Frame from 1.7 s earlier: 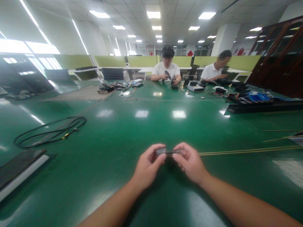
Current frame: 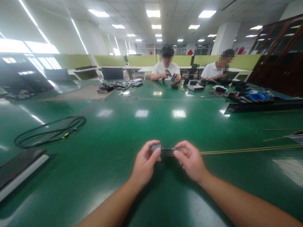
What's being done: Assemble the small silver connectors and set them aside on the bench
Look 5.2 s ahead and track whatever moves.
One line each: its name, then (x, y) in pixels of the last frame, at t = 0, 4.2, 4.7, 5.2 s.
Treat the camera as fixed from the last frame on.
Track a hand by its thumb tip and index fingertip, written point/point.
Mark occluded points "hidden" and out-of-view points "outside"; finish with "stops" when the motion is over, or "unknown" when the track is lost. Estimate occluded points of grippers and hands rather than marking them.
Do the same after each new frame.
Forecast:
silver connector with dark shaft: (160, 149) outside (63, 197) (100, 173)
right hand: (174, 152)/(176, 150) (162, 179)/(165, 178) (161, 180)/(164, 178) (162, 178)/(163, 174)

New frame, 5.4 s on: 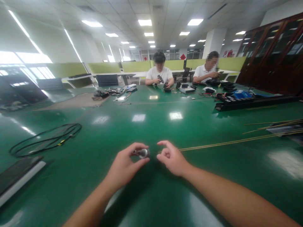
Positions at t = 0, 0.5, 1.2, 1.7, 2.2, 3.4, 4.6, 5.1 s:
silver connector with dark shaft: (142, 153) (148, 155) (148, 157) (149, 157) (149, 154) (154, 154) (153, 156) (154, 157)
left hand: (148, 157)/(147, 149) (155, 159)/(151, 152) (154, 159)/(152, 156) (155, 160)/(153, 155) (157, 159)/(155, 152) (155, 159)/(155, 154) stops
right hand: (158, 157)/(157, 146) (157, 159)/(154, 148) (156, 160)/(154, 150) (156, 161)/(153, 151) (155, 162)/(154, 149) (158, 160)/(157, 153) (157, 161)/(158, 158) (157, 161)/(158, 158)

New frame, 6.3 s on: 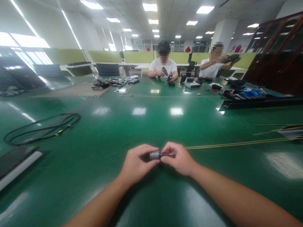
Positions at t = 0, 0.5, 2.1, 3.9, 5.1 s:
silver connector with dark shaft: (159, 155) (157, 154) (141, 135) outside outside
left hand: (159, 159)/(159, 152) (158, 158)/(158, 150) (143, 139)/(141, 134) (125, 186)/(134, 168) unknown
right hand: (162, 159)/(163, 156) (161, 158)/(165, 155) (173, 139)/(173, 151) (159, 161)/(169, 167) (156, 177)/(162, 176)

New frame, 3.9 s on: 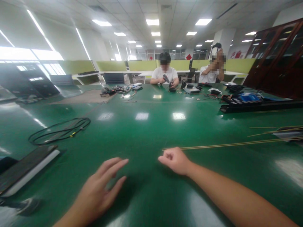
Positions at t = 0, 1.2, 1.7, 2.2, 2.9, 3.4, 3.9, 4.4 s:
silver connector with dark shaft: (25, 206) (25, 206) (72, 177) (98, 161) (151, 153) (155, 153) (155, 151) (157, 156)
right hand: (159, 158)/(168, 164) (157, 173)/(162, 172) (157, 173)/(161, 172) (156, 173)/(161, 171) (156, 168)/(164, 168) stops

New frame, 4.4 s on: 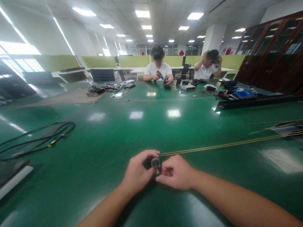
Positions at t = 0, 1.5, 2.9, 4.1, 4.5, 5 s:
silver connector with dark shaft: (156, 165) (158, 158) (160, 158) (159, 157) stops
left hand: (155, 165)/(158, 158) (160, 164)/(160, 156) (160, 163)/(159, 154) (159, 162)/(158, 154) (159, 162)/(158, 153) (157, 160)/(157, 152)
right hand: (157, 181)/(166, 180) (161, 164)/(162, 154) (164, 162)/(162, 159) (163, 161)/(164, 159) (163, 161)/(166, 159) (164, 159)/(166, 157)

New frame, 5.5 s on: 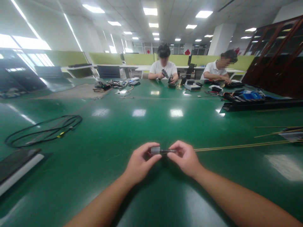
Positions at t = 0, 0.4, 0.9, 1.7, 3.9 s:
silver connector with dark shaft: (160, 151) (159, 150) (158, 150) (157, 149) outside
left hand: (159, 155)/(159, 147) (159, 154)/(159, 146) (158, 154)/(157, 146) (157, 152)/(156, 144) (138, 184)/(138, 170)
right hand: (168, 154)/(170, 152) (168, 153)/(171, 152) (169, 153)/(171, 151) (169, 153)/(171, 151) (170, 146)/(174, 161)

